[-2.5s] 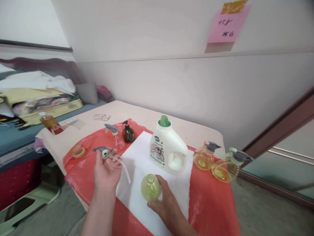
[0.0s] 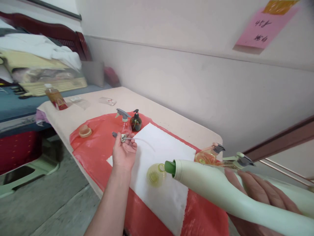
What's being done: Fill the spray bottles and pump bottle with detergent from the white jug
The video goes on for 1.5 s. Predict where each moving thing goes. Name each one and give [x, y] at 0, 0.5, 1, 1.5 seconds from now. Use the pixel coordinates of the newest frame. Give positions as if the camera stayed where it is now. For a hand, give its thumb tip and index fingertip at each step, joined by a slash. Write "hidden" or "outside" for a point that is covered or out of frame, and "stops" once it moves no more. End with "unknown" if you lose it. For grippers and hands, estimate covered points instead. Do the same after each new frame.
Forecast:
right hand: [241, 208]/[227, 178] [242, 203]/[225, 174] [241, 201]/[228, 174] [242, 203]/[229, 174]

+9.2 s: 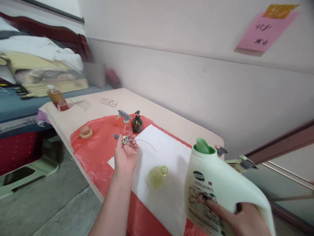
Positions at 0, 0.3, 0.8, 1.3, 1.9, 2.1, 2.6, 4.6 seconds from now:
yellow ribbed spray bottle body: [158, 177] [158, 177] [158, 177] [164, 176] [183, 174] [182, 175] [174, 173] [206, 170]
grey and pale yellow spray head with tube: [124, 140] [124, 139] [127, 137] [137, 134] [168, 147] [169, 146] [156, 146] [217, 157]
white detergent jug with green spout: [221, 193] [190, 148] [182, 141] stops
left hand: [122, 135]/[128, 136] [123, 135]/[129, 135] [125, 133]/[131, 135] [147, 137]/[148, 137] [176, 152]/[179, 153] [177, 152]/[178, 153] [164, 145]/[163, 149] [195, 180]/[191, 172]
right hand: [211, 195]/[223, 195] [179, 150]/[188, 147] [171, 180]/[179, 163] [162, 189]/[167, 165] [178, 183]/[186, 163] [180, 185]/[185, 164] [177, 191]/[181, 167] [209, 172]/[219, 168]

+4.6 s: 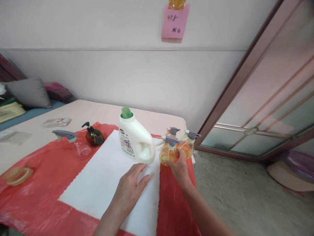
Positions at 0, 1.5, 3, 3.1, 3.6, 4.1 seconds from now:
pink clear spray bottle body: [82, 149] [113, 169] [133, 184] [131, 186] [132, 210] [133, 193]
grey and mint spray head with tube: [66, 136] [75, 152] [92, 165] [92, 165] [103, 164] [28, 192]
left hand: [148, 175]/[147, 167] [85, 150]/[93, 151] [101, 162]/[113, 165] [102, 163]/[114, 168] [112, 167]/[117, 179] [24, 180]/[41, 181]
right hand: [168, 158]/[176, 149] [146, 167]/[138, 166] [123, 201]/[135, 171] [124, 202]/[133, 172] [116, 216]/[121, 191] [126, 208]/[128, 180]

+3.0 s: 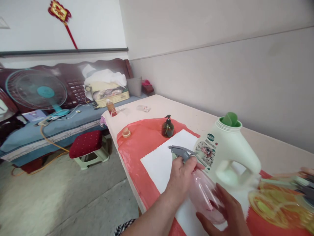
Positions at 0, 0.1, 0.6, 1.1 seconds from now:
pink clear spray bottle body: [206, 197] [204, 198] [195, 220] [201, 204]
grey and mint spray head with tube: [182, 153] [184, 154] [197, 160] [141, 146]
left hand: [194, 157]/[204, 167] [197, 158]/[206, 170] [209, 169]/[210, 185] [141, 138]/[146, 144]
right hand: [200, 208]/[216, 186] [202, 209]/[212, 186] [191, 214]/[194, 193] [201, 217]/[205, 190]

